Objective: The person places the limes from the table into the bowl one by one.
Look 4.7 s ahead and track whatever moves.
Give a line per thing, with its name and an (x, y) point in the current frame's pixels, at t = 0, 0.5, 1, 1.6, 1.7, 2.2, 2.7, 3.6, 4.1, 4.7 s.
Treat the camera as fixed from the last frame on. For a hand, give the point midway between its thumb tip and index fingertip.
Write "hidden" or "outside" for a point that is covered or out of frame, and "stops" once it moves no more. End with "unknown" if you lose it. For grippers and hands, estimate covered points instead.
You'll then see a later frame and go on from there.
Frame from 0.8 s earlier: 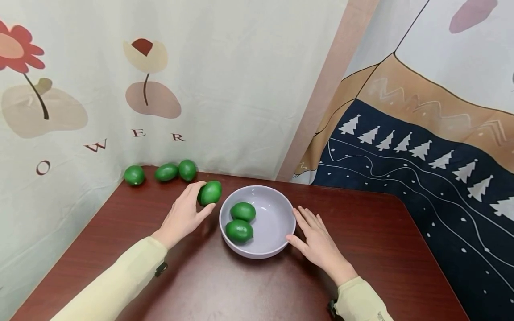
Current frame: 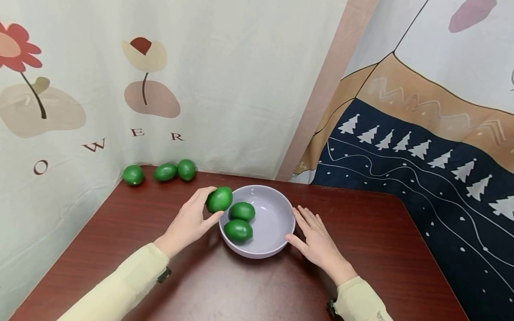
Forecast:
green lime: (219, 200) (227, 205) (235, 212) (248, 219) (250, 220) (257, 228) (258, 233) (261, 238) stops
left hand: (212, 202) (219, 207) (228, 213) (242, 221) (244, 222) (250, 229) (253, 235) (257, 238) stops

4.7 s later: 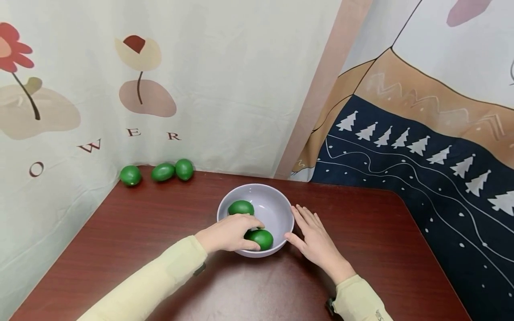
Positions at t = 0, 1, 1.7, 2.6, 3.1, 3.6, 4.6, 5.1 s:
left hand: (254, 239) (244, 227) (226, 217) (204, 211) (192, 206) (177, 200) (151, 191) (140, 186)

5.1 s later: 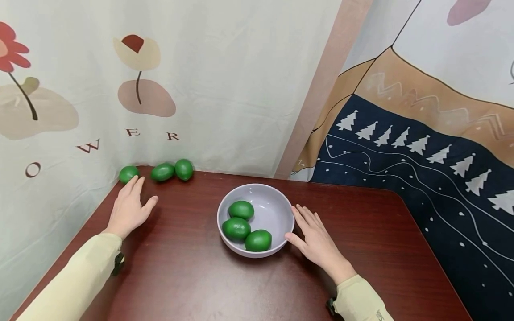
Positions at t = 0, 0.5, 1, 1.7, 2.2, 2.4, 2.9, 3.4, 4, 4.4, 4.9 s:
green lime: (129, 176) (129, 176) (129, 176) (129, 176) (129, 176) (133, 174) (135, 176) (137, 179) (140, 185) (143, 188) (147, 192)
left hand: (140, 186) (134, 182) (129, 179) (127, 175) (128, 173) (128, 174) (128, 175) (132, 180) (135, 185) (138, 189) (141, 193)

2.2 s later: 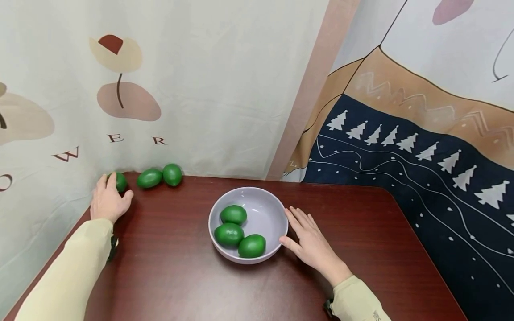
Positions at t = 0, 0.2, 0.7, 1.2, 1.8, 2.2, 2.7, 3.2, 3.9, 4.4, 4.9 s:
green lime: (116, 183) (117, 183) (119, 185) (122, 188) (126, 194) (129, 197) (134, 201) (138, 205) (147, 205) (155, 207) (164, 209)
left hand: (112, 181) (112, 182) (112, 183) (116, 189) (120, 194) (123, 198) (127, 201) (133, 203) (140, 205) (149, 204) (158, 205)

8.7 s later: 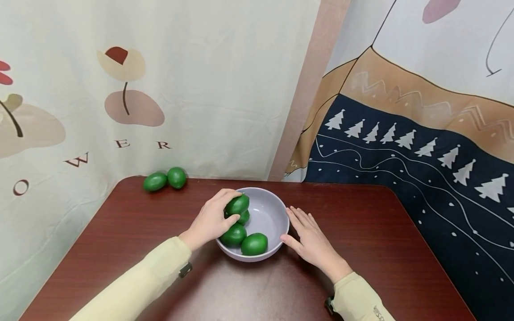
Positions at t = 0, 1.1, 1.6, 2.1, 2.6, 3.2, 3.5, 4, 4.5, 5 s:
green lime: (237, 205) (255, 203) (258, 206) (259, 212) (259, 216) (258, 221) stops
left hand: (234, 205) (252, 203) (255, 207) (256, 212) (257, 216) (256, 219) (255, 218) (253, 219) (242, 220) (229, 221)

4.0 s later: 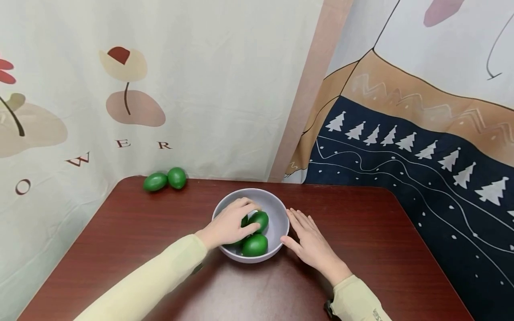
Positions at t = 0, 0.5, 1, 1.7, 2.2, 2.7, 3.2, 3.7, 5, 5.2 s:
left hand: (253, 220) (242, 221) (229, 221) (214, 220) (206, 216) (199, 213) unknown

